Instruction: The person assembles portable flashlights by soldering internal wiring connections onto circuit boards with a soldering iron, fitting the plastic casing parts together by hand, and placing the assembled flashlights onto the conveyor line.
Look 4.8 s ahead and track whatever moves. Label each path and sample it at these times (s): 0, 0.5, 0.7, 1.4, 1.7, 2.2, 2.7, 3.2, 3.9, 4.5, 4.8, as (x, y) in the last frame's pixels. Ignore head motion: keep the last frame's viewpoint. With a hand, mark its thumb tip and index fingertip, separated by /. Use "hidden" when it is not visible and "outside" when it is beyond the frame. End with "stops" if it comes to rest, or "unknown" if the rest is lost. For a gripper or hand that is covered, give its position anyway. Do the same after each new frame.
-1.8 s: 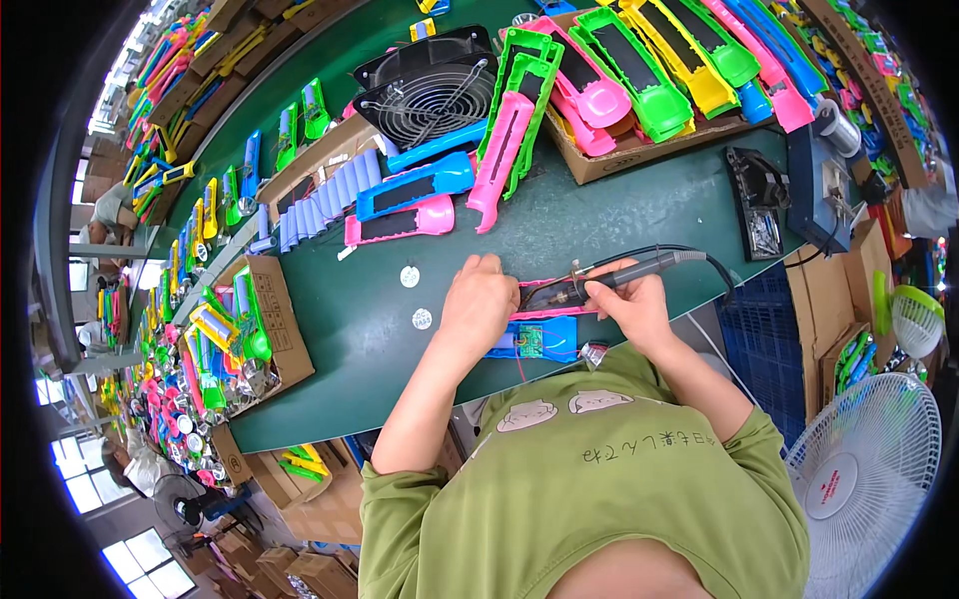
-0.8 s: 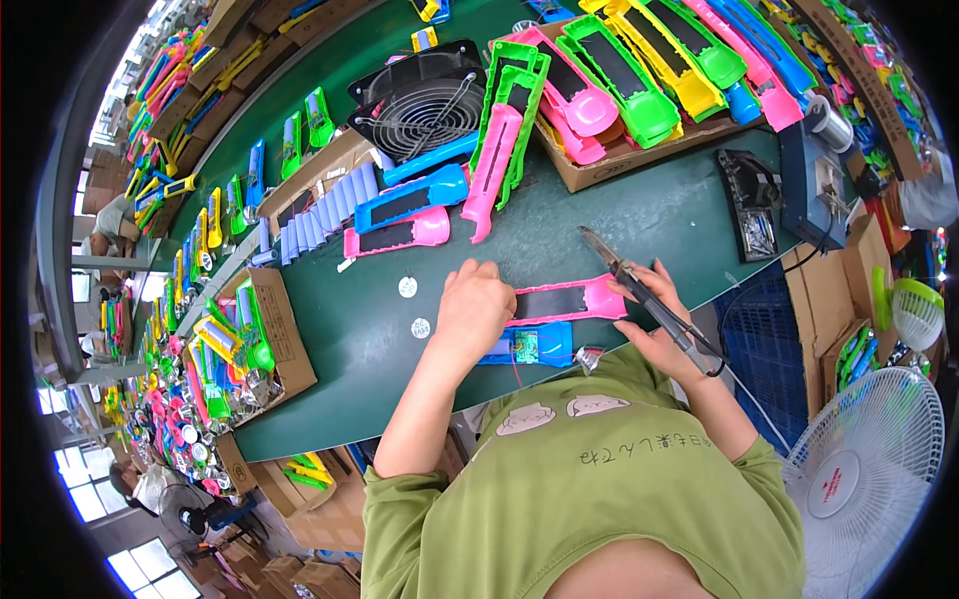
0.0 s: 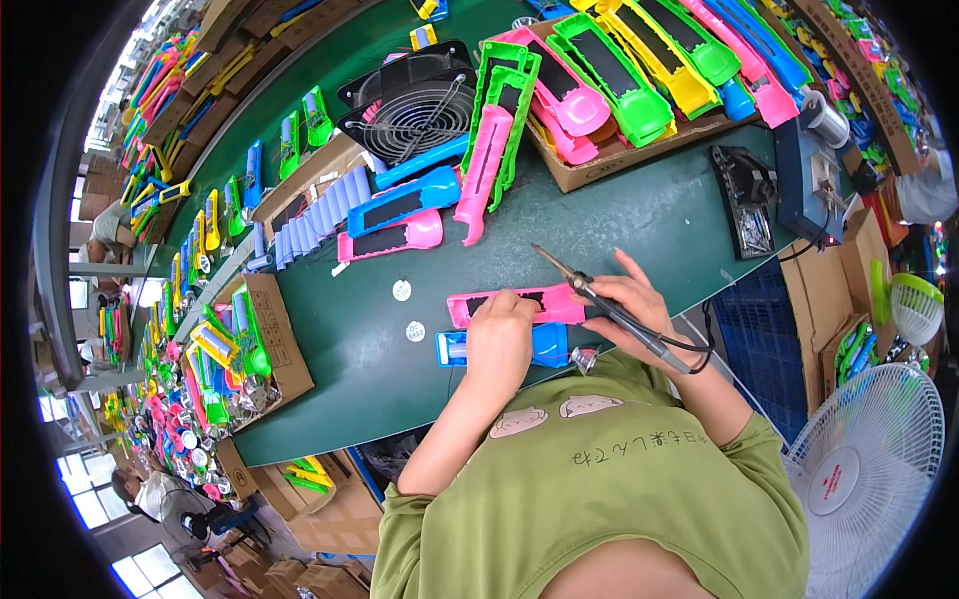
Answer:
soldering iron: (611, 310) (636, 282) (633, 281) (601, 318) (565, 325) (597, 295) (653, 342) (644, 330) (652, 335) stops
pink flashlight cover with solar panel: (517, 307) (517, 304) (517, 305) (516, 303) (513, 301) (517, 271) stops
blue flashlight body with circuit board: (503, 347) (503, 347) (503, 347) (503, 347) (505, 349) (515, 323) stops
left hand: (527, 313)/(531, 309) (526, 308)/(527, 306) (526, 306)/(527, 305) (525, 305)/(526, 302) (526, 309)/(526, 301) (534, 334)/(534, 328) (527, 335)/(521, 332) (523, 336)/(518, 335) (521, 331)/(516, 325) (465, 355)/(466, 342) (521, 343)/(526, 330)
right hand: (587, 324)/(592, 291) (620, 289)/(620, 276) (613, 290)/(615, 276) (572, 351)/(591, 295) (555, 366)/(560, 301) (568, 332)/(578, 263) (622, 342)/(632, 328) (615, 329)/(622, 317) (627, 340)/(633, 317) (624, 342)/(627, 329) (625, 342)/(629, 330)

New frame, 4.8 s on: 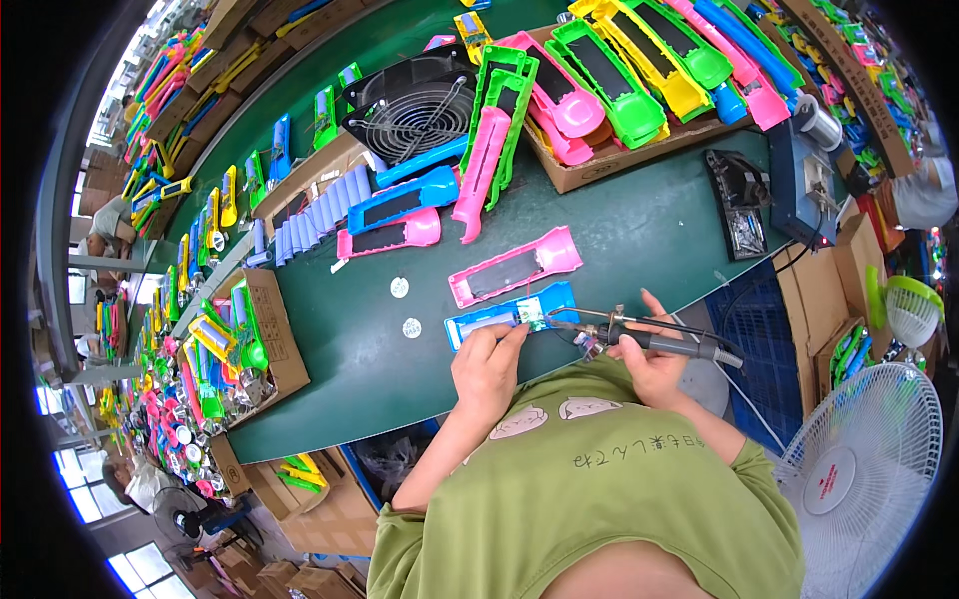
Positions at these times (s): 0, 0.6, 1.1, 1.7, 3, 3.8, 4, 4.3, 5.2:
soldering iron: (647, 340) (640, 337) (647, 334) (701, 291) (710, 276) (782, 223) (814, 133) (819, 115) (606, 295)
pink flashlight cover with solar panel: (514, 270) (514, 270) (514, 270) (508, 268) outside (430, 2) stops
blue flashlight body with circuit board: (511, 316) (511, 316) (511, 315) (514, 317) (435, 0) outside stops
pink flashlight body with circuit board: (439, 42) (439, 42) (439, 42) (439, 42) (439, 42) (271, 77) (411, 303) (506, 334) (504, 334)
blue flashlight cover with solar panel: (751, 43) (751, 43) (751, 43) (751, 43) (751, 43) (751, 43) (751, 43) (750, 35) (548, 266)
right hand: (620, 340)/(625, 328) (612, 338)/(619, 322) (620, 333)/(626, 318) (686, 285)/(693, 273) (700, 269)/(711, 261) (771, 205)/(785, 201) (796, 109)/(819, 93) (792, 89)/(808, 64) (605, 311)/(597, 276)

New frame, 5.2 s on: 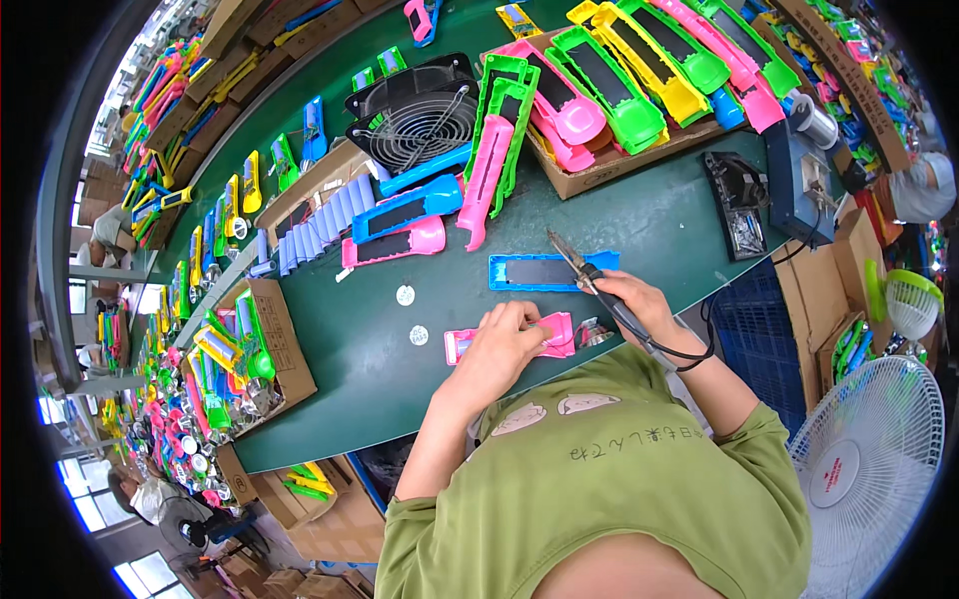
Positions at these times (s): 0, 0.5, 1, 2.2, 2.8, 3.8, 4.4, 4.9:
soldering iron: (608, 299) (609, 303) (621, 300) (610, 280) (659, 305) (649, 291) (651, 294) (629, 271)
blue flashlight cover with solar panel: (551, 273) (550, 274) (551, 289) (541, 308) (558, 305) (563, 307) (515, 305) (514, 304)
left hand: (541, 350)/(543, 338) (532, 350)/(533, 344) (515, 323)/(514, 314) (504, 313)/(505, 310) (503, 315)/(505, 312) (541, 354)/(549, 342) (518, 308)/(520, 305) (522, 309)/(524, 304)
right hand: (608, 315)/(599, 281) (606, 307)/(595, 281) (612, 302)/(607, 281) (587, 291)/(587, 280) (630, 309)/(637, 286) (618, 323)/(615, 280) (613, 302)/(621, 273) (606, 282)/(607, 271)

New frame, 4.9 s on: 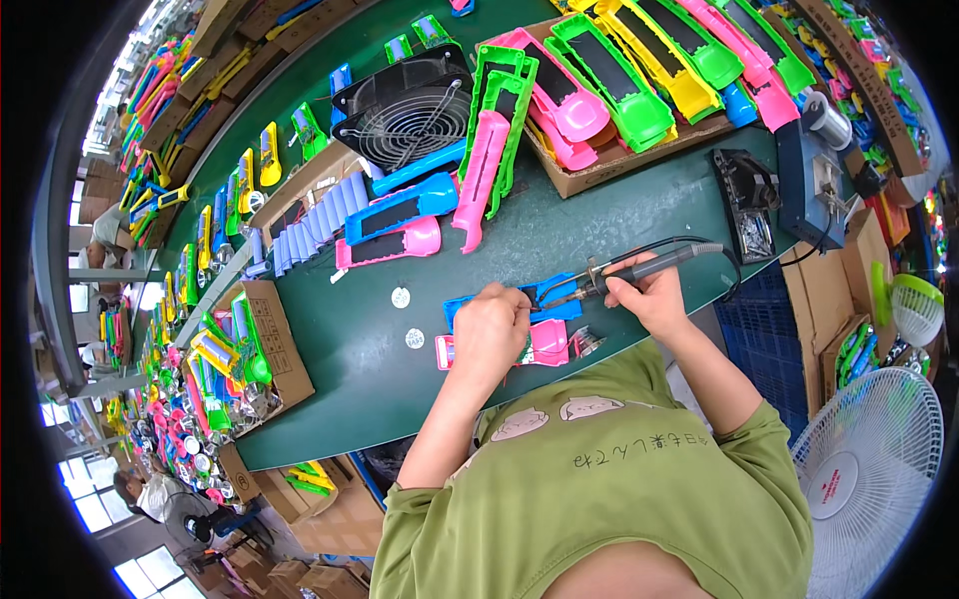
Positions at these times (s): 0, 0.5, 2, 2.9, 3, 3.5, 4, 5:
soldering iron: (632, 273) (660, 298) (651, 346) (645, 341) (644, 339) (655, 340) (653, 349) (650, 348)
pink flashlight body with circuit board: (502, 347) (502, 347) (517, 322) stops
blue flashlight cover with solar panel: (512, 305) (512, 306) (517, 275) stops
left hand: (520, 310)/(522, 305) (519, 308)/(522, 305) (533, 333)/(534, 327) (527, 332)/(523, 331) (528, 332)/(524, 330) (529, 333)/(522, 325) (457, 384)/(470, 374) (530, 353)/(537, 336)
right hand: (608, 284)/(610, 272) (625, 306)/(627, 291) (618, 347)/(626, 326) (618, 339)/(625, 321) (616, 341)/(625, 319) (629, 344)/(631, 328) (626, 347)/(631, 330) (621, 353)/(632, 335)

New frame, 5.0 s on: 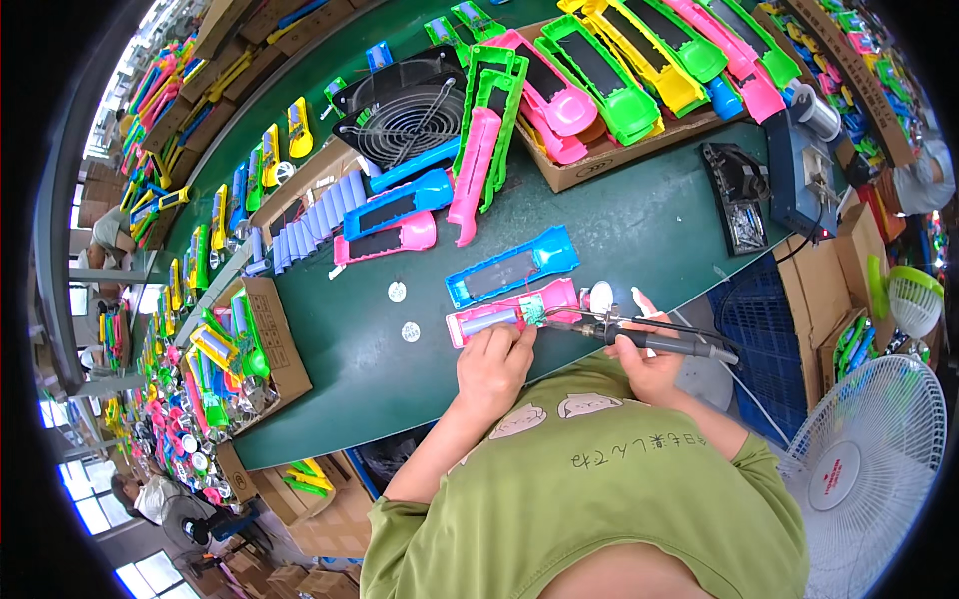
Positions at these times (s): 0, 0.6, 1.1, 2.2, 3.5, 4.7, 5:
soldering iron: (644, 338) (648, 330) (690, 290) (712, 279) (699, 119) (606, 303) (614, 281)
pink flashlight body with circuit board: (512, 313) (513, 313) (518, 311) outside outside stops
blue flashlight cover with solar panel: (511, 268) (511, 268) (512, 266) outside outside stops
green flashlight body with circuit board: (445, 36) (445, 36) (445, 36) (445, 36) (485, 315) (495, 339) (495, 339)
yellow flashlight cover with solar panel: (646, 51) (646, 51) (646, 51) (646, 51) (646, 51) (539, 280) (535, 289)
left hand: (524, 346)/(531, 328) (524, 345)/(532, 328) (463, 284)/(459, 255) (415, 4)/(383, 5) (487, 333)/(504, 286) (472, 297)/(473, 289) (479, 291)/(476, 290)
right hand: (615, 344)/(625, 325) (623, 336)/(632, 315) (670, 288)/(682, 267) (698, 262)/(709, 247) (692, 111)/(698, 85) (594, 296)/(594, 283) (585, 286)/(589, 273)

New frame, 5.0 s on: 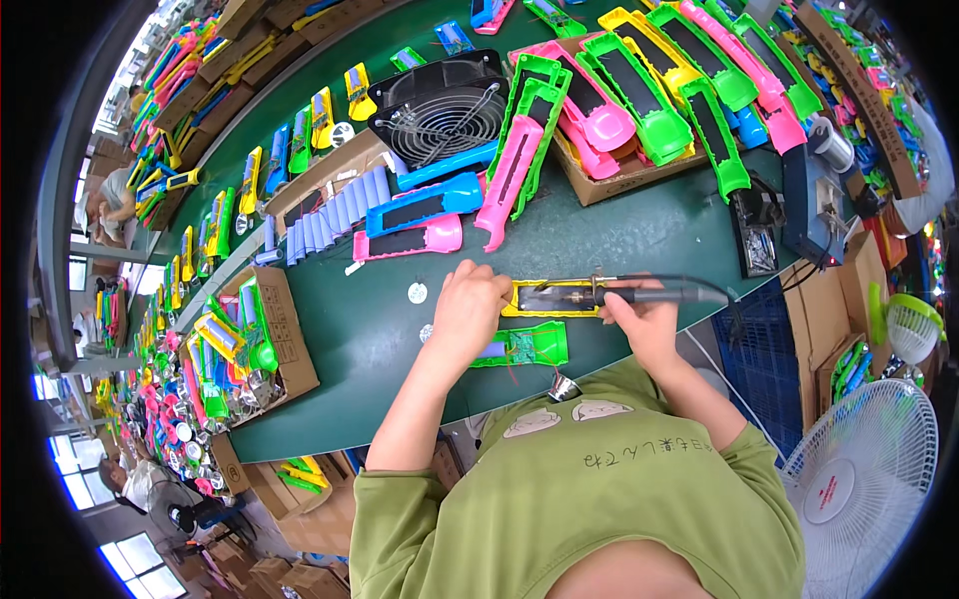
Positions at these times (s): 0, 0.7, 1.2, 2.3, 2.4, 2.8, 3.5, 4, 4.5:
soldering iron: (635, 295) (617, 283) (644, 286) (652, 298) (658, 300) (623, 297) (649, 281) (675, 314) (598, 332)
yellow flashlight cover with solar panel: (557, 298) (551, 297) (557, 294) (564, 295) (574, 299) (533, 301) stops
left hand: (500, 297)/(498, 296) (503, 295)/(502, 294) (498, 291)/(499, 289) (544, 344)/(555, 314) (553, 346)/(561, 323) (541, 313)/(545, 304) (544, 305)/(542, 305) (543, 303)/(542, 305) (541, 313)/(541, 307)
right hand: (607, 298)/(611, 286) (594, 289)/(595, 280) (616, 289)/(619, 275) (621, 314)/(636, 273) (628, 319)/(644, 277) (598, 316)/(606, 273) (627, 291)/(628, 280) (642, 316)/(646, 301) (576, 366)/(589, 311)

